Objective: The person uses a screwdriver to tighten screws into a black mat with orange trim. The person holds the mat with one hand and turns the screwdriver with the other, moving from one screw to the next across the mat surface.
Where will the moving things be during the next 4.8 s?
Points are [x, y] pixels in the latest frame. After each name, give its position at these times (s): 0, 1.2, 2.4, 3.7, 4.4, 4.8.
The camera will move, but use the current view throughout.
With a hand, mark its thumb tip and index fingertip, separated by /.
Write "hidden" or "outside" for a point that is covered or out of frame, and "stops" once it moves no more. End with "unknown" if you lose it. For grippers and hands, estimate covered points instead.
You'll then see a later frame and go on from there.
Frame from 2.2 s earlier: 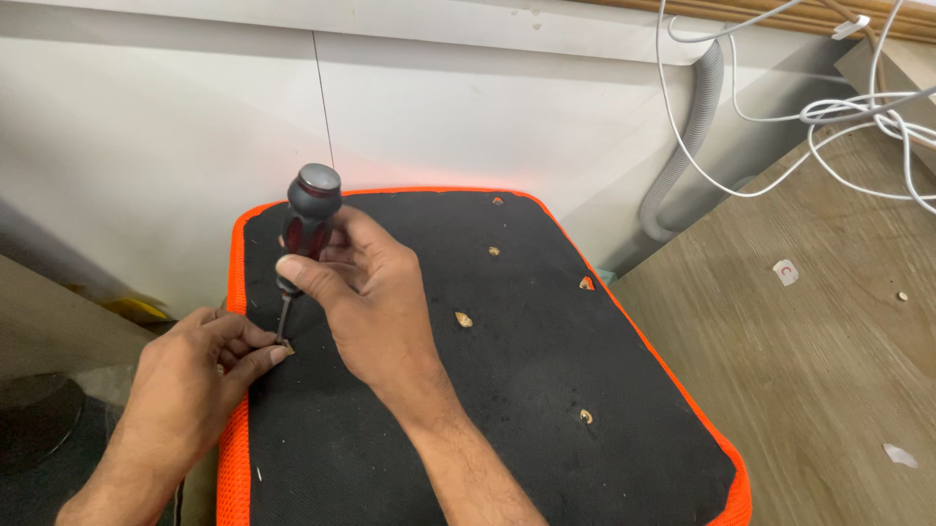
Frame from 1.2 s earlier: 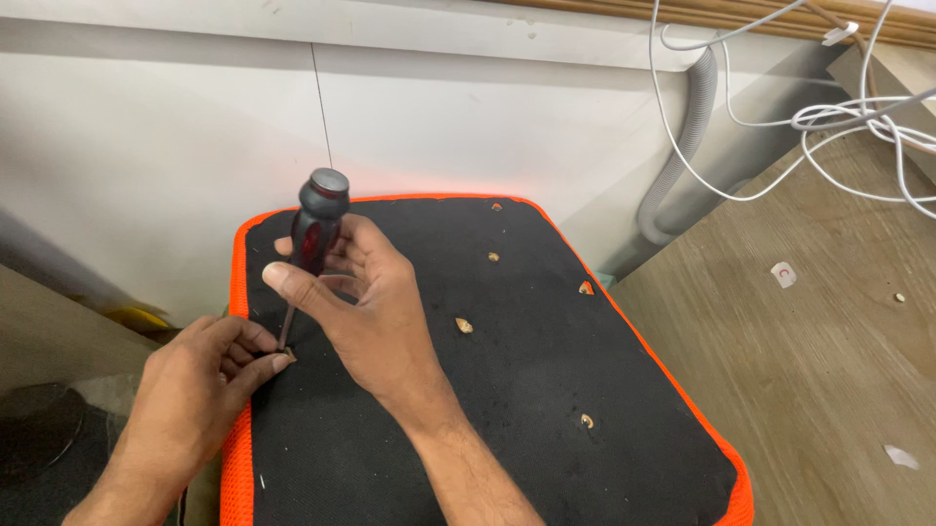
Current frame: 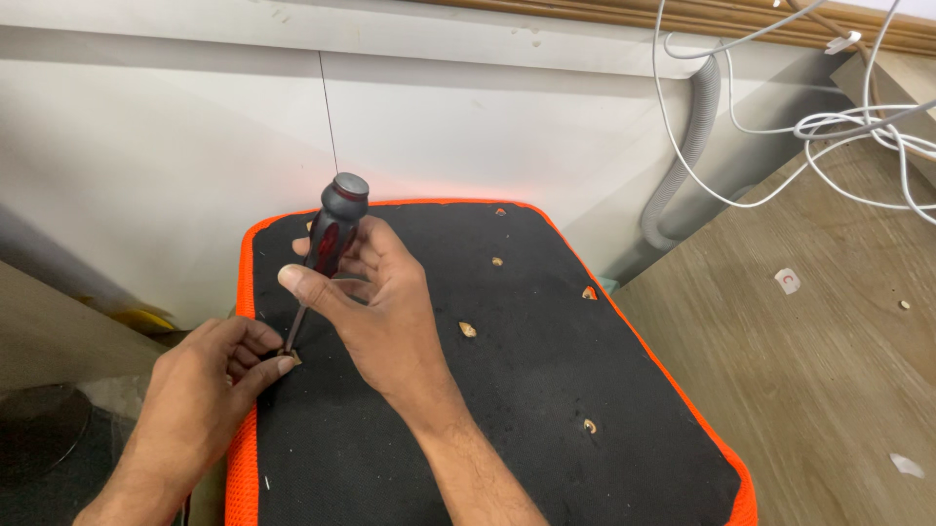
black and red screwdriver: [329, 244] [341, 248] [337, 251] [327, 255] [328, 253] [343, 261]
right hand: [289, 274]/[312, 235] [306, 267]/[321, 231] [277, 273]/[311, 218] [282, 286]/[314, 250] [286, 293]/[321, 256] [295, 296]/[334, 269]

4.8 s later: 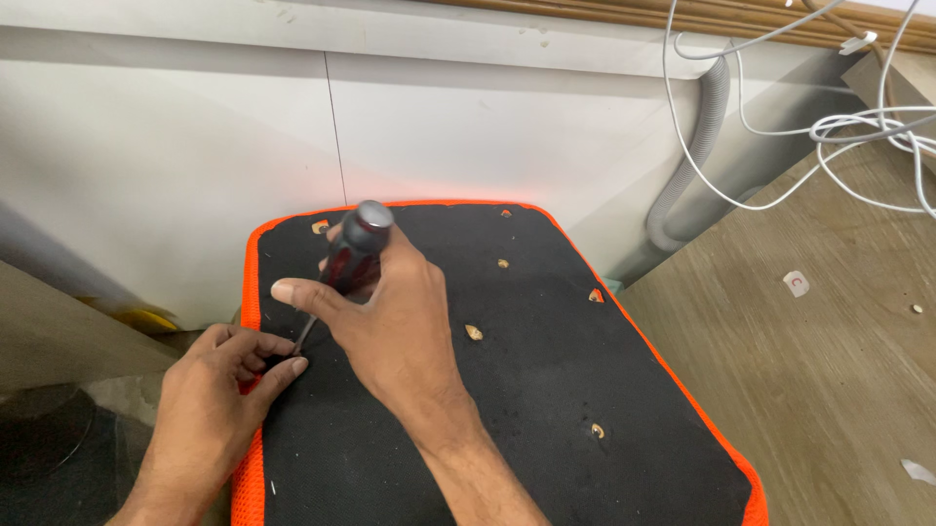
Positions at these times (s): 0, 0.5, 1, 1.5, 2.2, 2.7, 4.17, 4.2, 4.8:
black and red screwdriver: [345, 264] [336, 259] [341, 260] [366, 254] [374, 255] [356, 256] [366, 250] stops
right hand: [297, 300]/[336, 272] [297, 287]/[302, 231] [300, 297]/[329, 265] [323, 270]/[344, 221] [322, 273]/[349, 228] [324, 277]/[331, 241] [338, 278]/[352, 254] [337, 280]/[356, 261] [324, 268]/[354, 240]

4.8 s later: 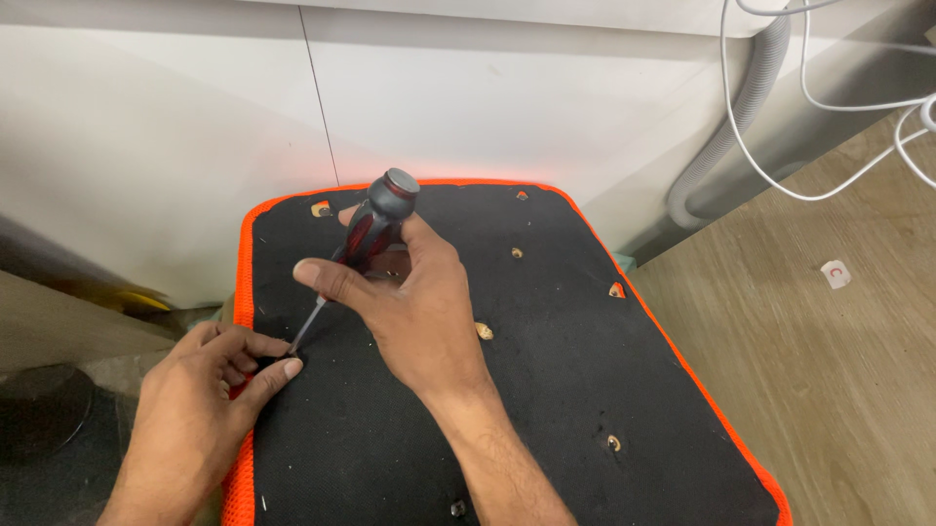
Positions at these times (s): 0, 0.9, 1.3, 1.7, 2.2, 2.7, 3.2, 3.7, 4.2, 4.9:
black and red screwdriver: [364, 241] [320, 246] [303, 244] [328, 255] [309, 260] [295, 258] [299, 254] [313, 258] [311, 256] [288, 264]
small dark screw: [292, 352] [280, 350] stops
left hand: [301, 368]/[277, 350] [282, 359]/[270, 348] [282, 359]/[269, 343] [282, 358]/[267, 335] [283, 364]/[265, 353] stops
right hand: [309, 267]/[345, 231] [273, 274]/[325, 271] [245, 283]/[290, 231] [286, 284]/[316, 248] [261, 293]/[289, 243] [279, 292]/[299, 236] [268, 297]/[290, 247] [264, 292]/[285, 254] [273, 294]/[294, 260] [246, 305]/[275, 262]

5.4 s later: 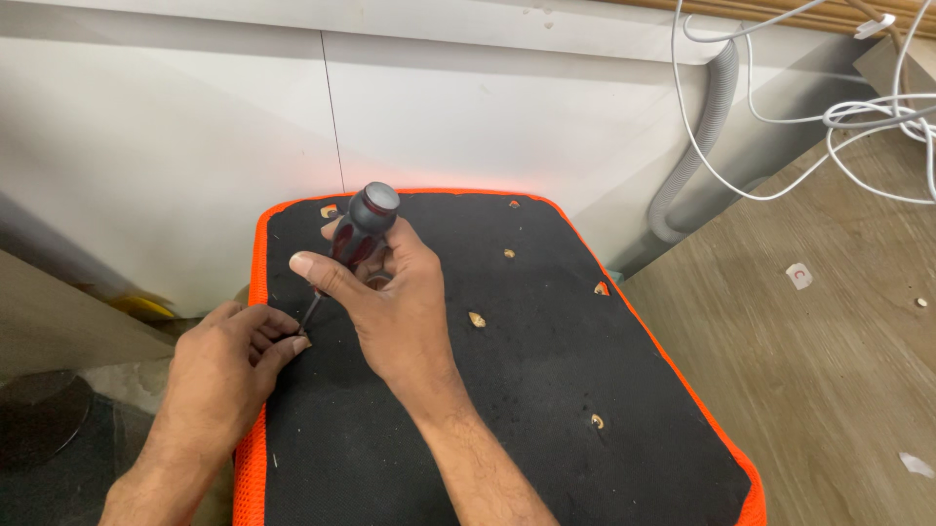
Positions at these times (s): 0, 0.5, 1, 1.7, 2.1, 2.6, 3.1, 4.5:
black and red screwdriver: [351, 245] [332, 240] [333, 234] [292, 248] [312, 244] [343, 237] [346, 244] [326, 236]
left hand: [300, 346]/[288, 328] [302, 344]/[285, 326] [299, 347]/[293, 312] [303, 319]/[298, 313] [316, 319]/[293, 309] [325, 313]/[313, 288] [304, 339]/[291, 323] [194, 349]/[209, 306]
right hand: [301, 264]/[331, 238] [296, 265]/[317, 225] [308, 257]/[318, 223] [474, 196]/[440, 192] [348, 259]/[349, 259] [304, 260]/[312, 208] [287, 272]/[321, 217] [302, 268]/[310, 215]

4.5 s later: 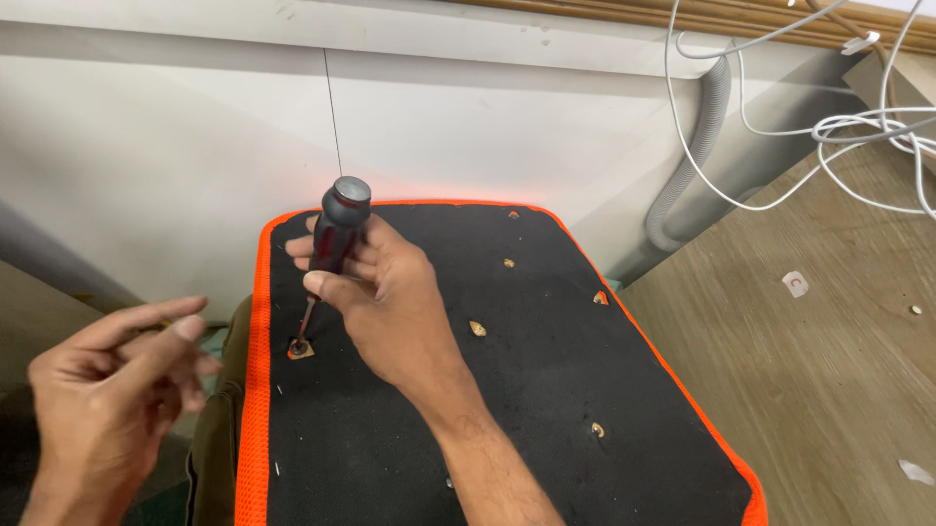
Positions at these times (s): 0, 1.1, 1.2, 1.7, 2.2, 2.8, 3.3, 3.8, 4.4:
black and red screwdriver: [331, 247] [341, 254] [347, 256] [360, 249] [362, 255] [347, 253] [349, 248] [361, 256] [348, 253]
left hand: [198, 359]/[212, 316] [309, 349]/[303, 312] stops
right hand: [307, 278]/[315, 227] [309, 286]/[326, 254] [304, 285]/[338, 248] [324, 276]/[336, 228] [312, 285]/[344, 241] [315, 287]/[336, 252] [312, 280]/[319, 228] [316, 291]/[348, 249] [314, 281]/[321, 230]

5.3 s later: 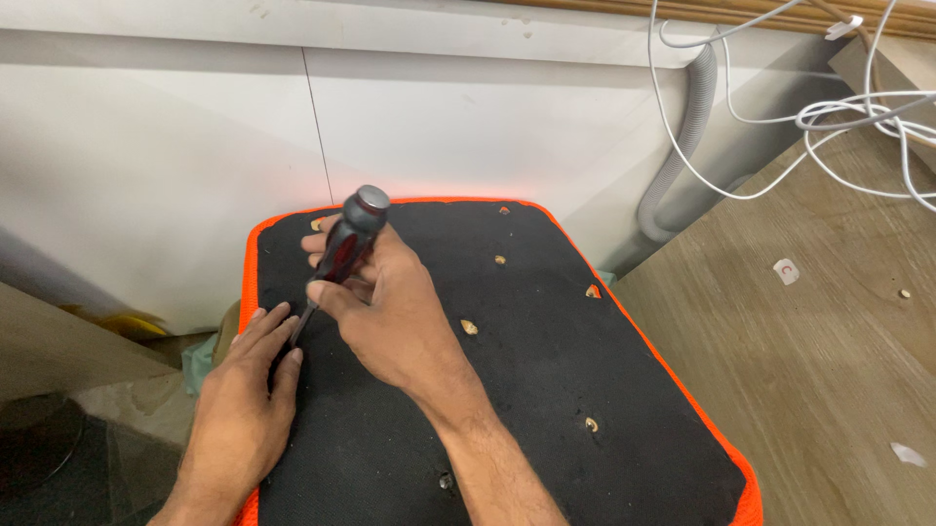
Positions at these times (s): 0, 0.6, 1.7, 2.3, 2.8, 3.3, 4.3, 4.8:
right hand: [302, 284]/[316, 229] [304, 290]/[321, 238] [303, 294]/[316, 247] [291, 288]/[307, 231] [317, 294]/[345, 270] [302, 281]/[323, 226] [290, 283]/[309, 227] [298, 298]/[331, 262]

